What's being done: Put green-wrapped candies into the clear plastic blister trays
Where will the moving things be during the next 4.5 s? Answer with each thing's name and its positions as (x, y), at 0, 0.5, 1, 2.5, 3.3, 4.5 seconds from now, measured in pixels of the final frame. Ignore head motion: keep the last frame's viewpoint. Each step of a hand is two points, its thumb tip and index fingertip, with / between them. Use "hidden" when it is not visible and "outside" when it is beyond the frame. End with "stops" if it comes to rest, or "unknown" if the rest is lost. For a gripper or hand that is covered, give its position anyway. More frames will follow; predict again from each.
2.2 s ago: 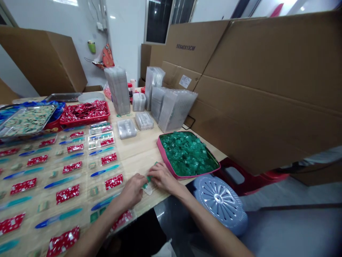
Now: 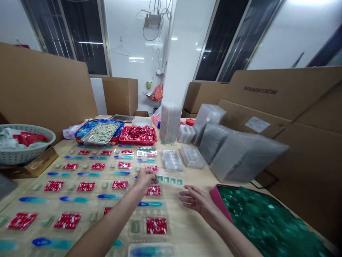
clear plastic blister tray: (170, 178) (145, 159) (150, 166) (148, 163) stops
clear plastic blister tray: hidden hidden hidden (176, 182) (191, 224) (200, 220)
left hand: (157, 178)/(156, 177) (135, 150)/(134, 149) (149, 166)/(148, 171) (165, 177)/(168, 179) outside/(205, 245) (233, 248)/(219, 240)
right hand: (187, 189)/(185, 188) (153, 165)/(157, 164) (159, 168)/(160, 168) (187, 188)/(185, 187) (268, 243)/(254, 234) (229, 237)/(233, 243)

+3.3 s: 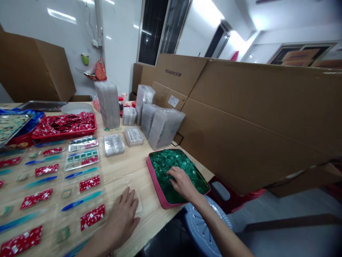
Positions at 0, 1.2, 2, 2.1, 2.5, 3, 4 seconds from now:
clear plastic blister tray: (127, 194) (122, 188) stops
green-wrapped candy: hidden (139, 199) (133, 201) (134, 201) (133, 203) (132, 199) (124, 205)
left hand: (135, 217)/(139, 203) (140, 199)/(135, 198) (133, 202)/(129, 201) (134, 203)/(130, 203) (138, 209)/(130, 211) (136, 208)/(129, 214) (129, 210)/(122, 214)
right hand: (172, 179)/(166, 177) (142, 192)/(144, 195) (135, 203)/(138, 199) (134, 206)/(138, 201) (138, 201)/(137, 210) (144, 183)/(142, 190) (132, 205)/(127, 212)

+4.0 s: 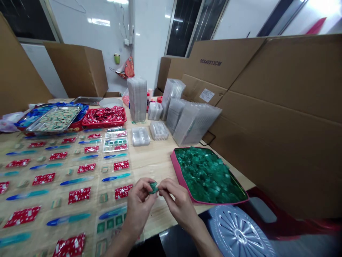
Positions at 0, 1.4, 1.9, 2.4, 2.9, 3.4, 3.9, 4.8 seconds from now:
green-wrapped candy: (154, 187) (143, 187) (143, 183) (142, 179) (142, 174) (154, 199) (152, 198) (151, 168)
green-wrapped candy: hidden hidden hidden hidden (135, 176) hidden hidden (139, 187)
left hand: (159, 192)/(152, 193) (149, 192)/(142, 196) (132, 141)/(134, 145) unknown
right hand: (161, 189)/(156, 193) (159, 147)/(161, 146) (142, 113)/(143, 114) (139, 120)/(140, 123) (144, 173)/(145, 173) (156, 194)/(156, 196) (157, 200)/(154, 195) (154, 167)/(151, 170)

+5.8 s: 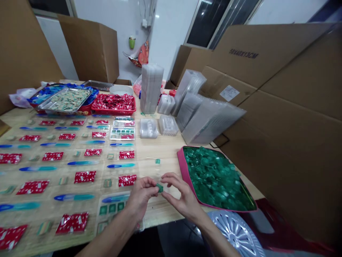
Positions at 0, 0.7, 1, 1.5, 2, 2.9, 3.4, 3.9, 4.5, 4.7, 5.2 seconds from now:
green-wrapped candy: (160, 188) (160, 167) (158, 168) stops
green-wrapped candy: hidden hidden hidden hidden (172, 183) (167, 195) (159, 174) stops
green-wrapped candy: hidden hidden hidden hidden (168, 187) (158, 190) (153, 191) (152, 190) (161, 191) (161, 185) (158, 180)
left hand: (161, 190)/(157, 187) (157, 182)/(154, 179) (154, 185)/(154, 180) (154, 187)/(155, 183) (169, 177)/(169, 177) (169, 195)/(162, 197) (154, 179)/(156, 184) (146, 176)/(154, 181) (163, 194)/(160, 190) (162, 193)/(158, 187) (160, 192)/(157, 187)
right hand: (163, 192)/(160, 185) (162, 167)/(158, 169) (182, 169)/(177, 167) (196, 171)/(189, 166) (172, 185)/(169, 182) (164, 200)/(164, 197) (162, 175)/(158, 175) (160, 182)/(154, 181) (162, 192)/(163, 190) (162, 185)/(161, 184) (160, 181)/(158, 185)

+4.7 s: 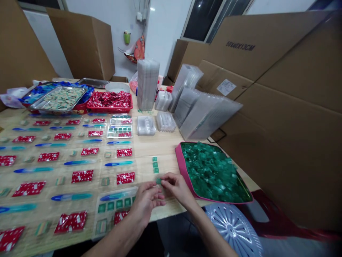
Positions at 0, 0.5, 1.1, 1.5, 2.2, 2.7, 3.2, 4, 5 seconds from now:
clear plastic blister tray: (150, 172) (150, 172) (150, 172) (150, 172) (150, 172) (150, 172) (149, 172) (154, 166) (118, 144)
green-wrapped candy: (154, 159) (154, 159) (154, 159) (154, 159) (154, 159) (154, 159) (154, 159) (157, 156) (129, 144)
green-wrapped candy: (155, 164) (155, 164) (155, 164) (155, 164) (155, 164) (155, 164) (155, 164) (157, 160) (124, 145)
green-wrapped candy: (156, 170) (156, 170) (156, 170) (156, 170) (156, 170) (156, 170) (156, 170) (158, 164) (119, 145)
green-wrapped candy: (159, 181) (156, 177) (157, 178) (157, 178) (157, 178) (157, 178) (157, 178) hidden (113, 145)
green-wrapped candy: hidden hidden hidden (185, 179) (162, 184) (160, 184) (157, 188) hidden (108, 146)
left hand: (160, 189)/(156, 184) (158, 189)/(155, 183) (160, 190)/(159, 186) (169, 188)/(167, 185) (160, 181)/(159, 182) (156, 178)/(158, 185) (148, 187)/(154, 186) (156, 185)/(159, 186) (104, 149)/(107, 148)
right hand: (160, 182)/(159, 180) (158, 177)/(156, 181) (197, 172)/(195, 173) (185, 178)/(186, 177) (164, 184)/(164, 183) (163, 185)/(159, 183) (162, 189)/(154, 189) (174, 178)/(176, 167) (134, 145)/(134, 145)

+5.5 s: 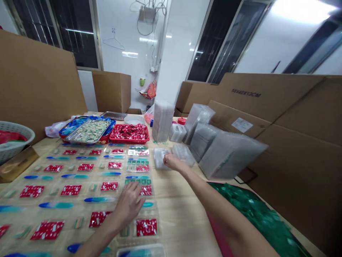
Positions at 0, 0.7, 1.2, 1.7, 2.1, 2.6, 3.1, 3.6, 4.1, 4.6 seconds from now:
clear plastic blister tray: hidden hidden (162, 157) (167, 198) (181, 214) (182, 214) (182, 215) (190, 202) (183, 227) (188, 236)
clear plastic blister tray: hidden hidden hidden hidden hidden hidden hidden (169, 199) (165, 160) (169, 159)
left hand: (142, 197)/(144, 191) (121, 220)/(121, 211) (122, 230)/(121, 218) (168, 209)/(158, 194) (183, 224)/(171, 204) (185, 226)/(173, 204) (181, 227)/(172, 204) (173, 203)/(163, 189) (169, 164)/(161, 158) outside/(202, 256)
right hand: (164, 163)/(164, 164) (162, 164)/(160, 160) (167, 162)/(168, 164) (176, 199)/(175, 204) (180, 226)/(181, 229) (181, 229)/(182, 230) (178, 226)/(179, 230) (200, 222)/(198, 228) outside (232, 222)/(220, 213)

